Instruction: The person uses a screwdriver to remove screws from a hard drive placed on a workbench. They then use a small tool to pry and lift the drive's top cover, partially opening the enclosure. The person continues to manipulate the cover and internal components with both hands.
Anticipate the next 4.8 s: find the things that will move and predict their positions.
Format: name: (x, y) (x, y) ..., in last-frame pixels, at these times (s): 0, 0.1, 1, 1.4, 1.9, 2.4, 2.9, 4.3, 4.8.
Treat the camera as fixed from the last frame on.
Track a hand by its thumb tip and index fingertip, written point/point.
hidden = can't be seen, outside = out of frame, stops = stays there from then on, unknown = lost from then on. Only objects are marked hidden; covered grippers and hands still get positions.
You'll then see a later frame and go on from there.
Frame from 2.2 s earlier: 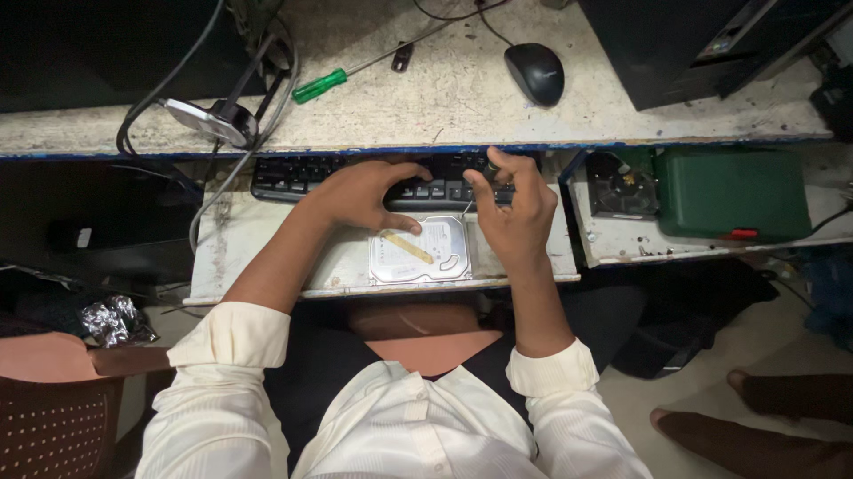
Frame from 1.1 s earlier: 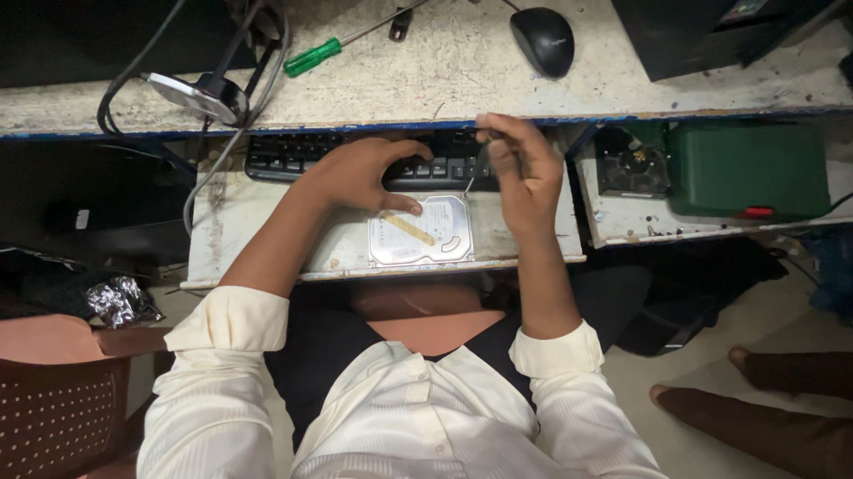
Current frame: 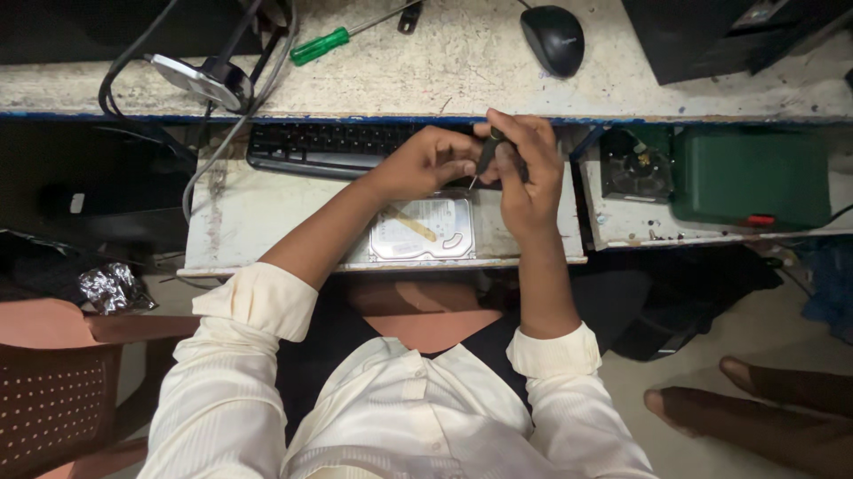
dark green and black precision screwdriver: (486, 154) (486, 154) (488, 150) (488, 150) (491, 147) (495, 148) (493, 148) (534, 145) (561, 138)
left hand: (486, 172)/(504, 166) (487, 176)/(502, 160) (487, 176)/(487, 163) (492, 179)/(486, 164) (488, 182)/(481, 170) (472, 192)/(473, 171) (468, 201)/(470, 189) (469, 199)/(460, 191) (473, 195)/(466, 190)
right hand: (500, 145)/(493, 116) (493, 146)/(489, 112) (476, 155)/(488, 114) (486, 144)/(489, 108) (476, 150)/(494, 116) (485, 142)/(502, 105) (501, 140)/(510, 99) (546, 143)/(571, 99) (577, 135)/(608, 93)

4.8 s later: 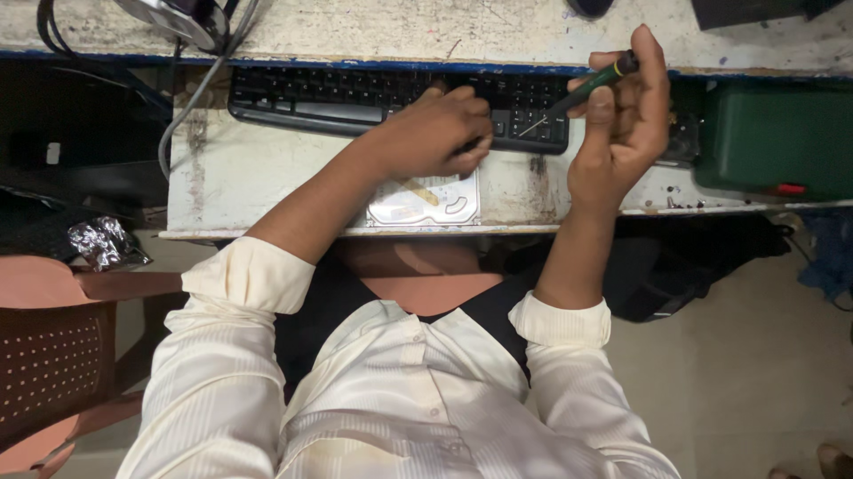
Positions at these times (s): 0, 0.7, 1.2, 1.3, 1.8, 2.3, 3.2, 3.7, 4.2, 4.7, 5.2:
dark green and black precision screwdriver: (581, 92) (509, 166) (500, 174) (500, 175) (500, 177) (489, 165) (502, 169) stops
left hand: (479, 154)/(472, 148) (450, 152)/(463, 144) (464, 211)/(481, 182) (461, 219)/(480, 186) (460, 221)/(477, 189) (458, 208)/(465, 179) stops
right hand: (600, 88)/(640, 39) (508, 169)/(512, 125) (496, 183)/(502, 139) (497, 183)/(504, 143) (500, 186)/(507, 149) (469, 193)/(495, 144) (480, 183)/(507, 137) (473, 185)/(499, 139) (463, 174)/(503, 127) (477, 180)/(507, 136) (472, 183)/(499, 139)

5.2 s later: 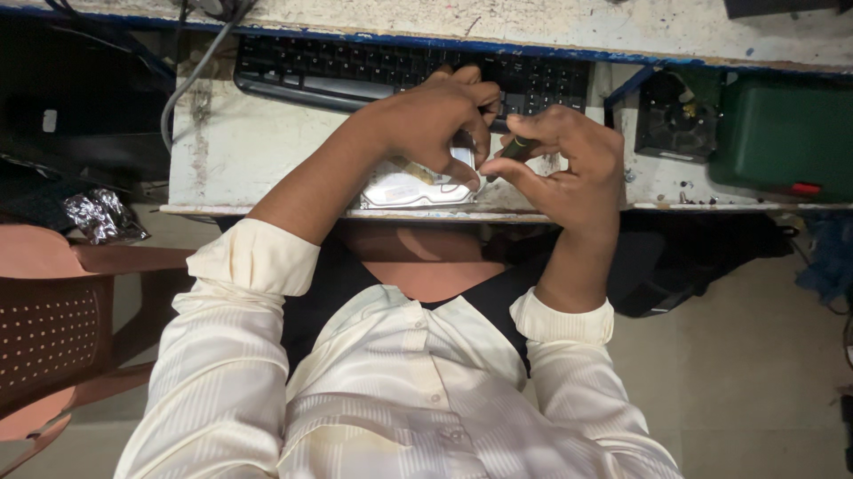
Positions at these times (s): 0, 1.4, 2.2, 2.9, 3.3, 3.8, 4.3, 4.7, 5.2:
dark green and black precision screwdriver: (508, 154) (501, 164) (500, 152) (492, 165) (493, 167) (498, 156) stops
left hand: (467, 196)/(476, 163) (464, 181)/(466, 154) (484, 173)/(496, 166) (479, 193)/(488, 180) (478, 199)/(483, 177) (476, 190)/(485, 173) (479, 190)/(483, 173) (479, 187)/(493, 179) (479, 191)/(484, 172)
right hand: (483, 169)/(513, 124) (550, 156)/(520, 177) (479, 180)/(484, 125) (480, 195)/(486, 151) (487, 196)/(491, 146) (486, 176)/(492, 132) (483, 169)/(487, 130) (483, 174)/(493, 135) (490, 179)/(493, 132)

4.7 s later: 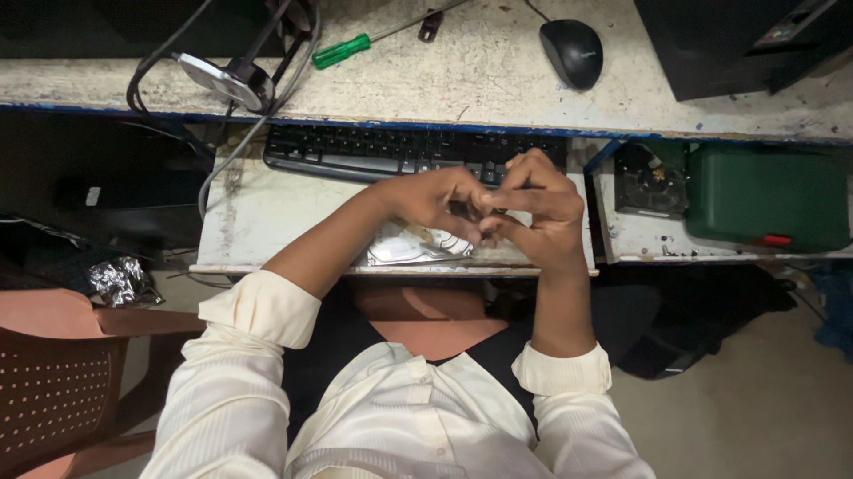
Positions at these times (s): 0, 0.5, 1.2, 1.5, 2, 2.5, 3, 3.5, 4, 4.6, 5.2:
dark green and black precision screwdriver: (490, 217) (488, 215) (484, 221) (487, 222) (552, 205) (492, 213) (452, 227) (443, 241) (453, 231) (436, 231) (419, 232)
left hand: (477, 245)/(489, 238) (477, 248)/(481, 231) (458, 258)/(474, 230) (463, 263)/(475, 243) (484, 252)/(491, 242) (478, 216)/(482, 207) (466, 208)/(472, 196) (476, 217)/(490, 199) (469, 214)/(488, 198) (486, 219)/(491, 210) (504, 205)/(501, 197)
right hand: (479, 232)/(486, 198) (485, 236)/(485, 196) (484, 219)/(485, 195) (490, 219)/(492, 195) (584, 199)/(598, 171) (500, 215)/(509, 183) (450, 226)/(461, 196) (439, 248)/(444, 223) (432, 236)/(459, 215) (450, 225)/(436, 221) (412, 222)/(406, 212)

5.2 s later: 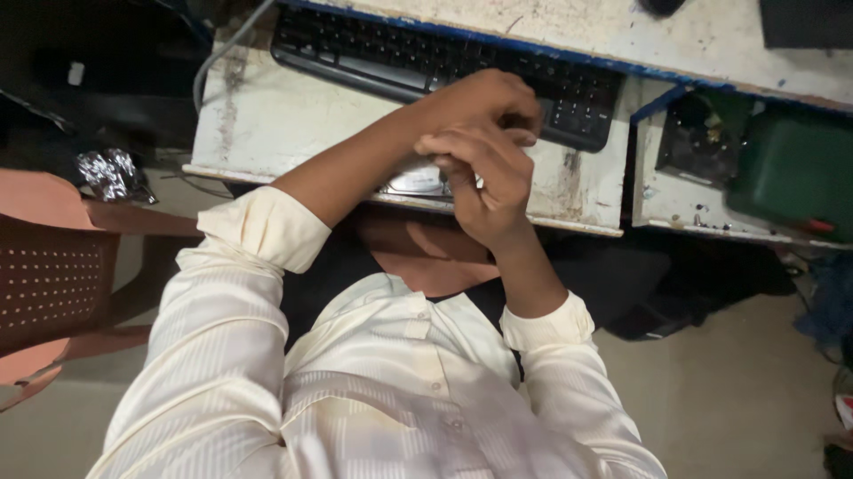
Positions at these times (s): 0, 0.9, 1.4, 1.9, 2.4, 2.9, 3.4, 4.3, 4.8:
dark green and black precision screwdriver: (441, 162) (463, 152) (456, 160) (460, 152) (461, 160) (460, 164) (454, 182) (658, 133) (488, 145)
left hand: (533, 146)/(530, 137) (463, 176)/(454, 154) (459, 182)/(457, 174) (454, 180)/(442, 159) (456, 176)/(450, 163) (442, 175)/(444, 156) (438, 204)/(449, 174) (517, 204)/(512, 192) (376, 184)/(409, 160)
right hand: (435, 150)/(429, 138) (440, 166)/(458, 130) (432, 173)/(450, 132) (450, 155)/(455, 127) (457, 161)/(453, 135) (448, 184)/(457, 140) (467, 184)/(452, 172) (703, 136)/(756, 103) (513, 139)/(532, 96)

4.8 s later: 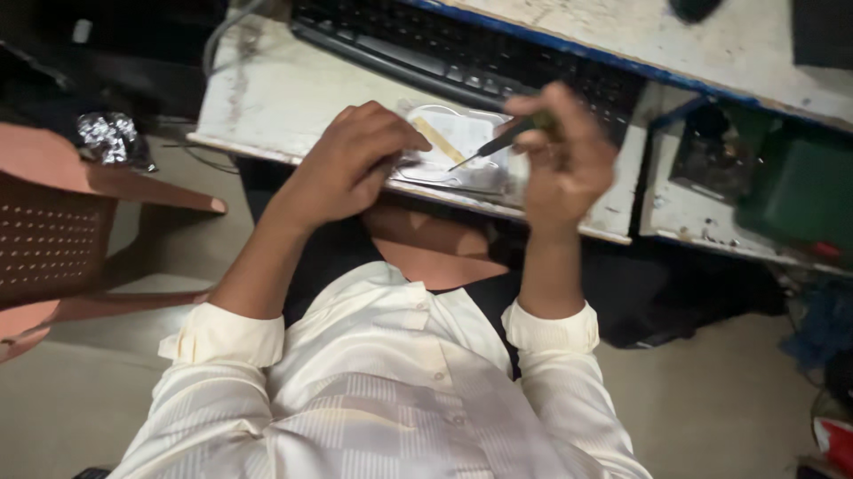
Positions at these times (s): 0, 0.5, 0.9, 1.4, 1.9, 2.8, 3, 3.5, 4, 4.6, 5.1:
dark green and black precision screwdriver: (503, 140) (414, 145) (413, 144) (420, 134) (407, 142) hidden hidden hidden (396, 149) (391, 137) (403, 136)
left hand: (384, 170)/(420, 148) (376, 161)/(406, 150) (383, 160)/(405, 157) (397, 162)/(412, 146) (393, 162)/(407, 152) (386, 169)/(391, 165) (388, 172)/(395, 145) (396, 191)/(415, 123) (394, 160)/(406, 155) (401, 159)/(394, 148) (398, 168)/(407, 133)
right hand: (529, 135)/(553, 92) (419, 138)/(424, 105) (409, 140)/(413, 108) (409, 136)/(422, 99) (394, 149)/(407, 120) (401, 149)/(398, 133) (406, 156)/(403, 144) (408, 163)/(387, 165) (394, 154)/(383, 117) (380, 152)/(382, 109) (391, 135)/(389, 101)

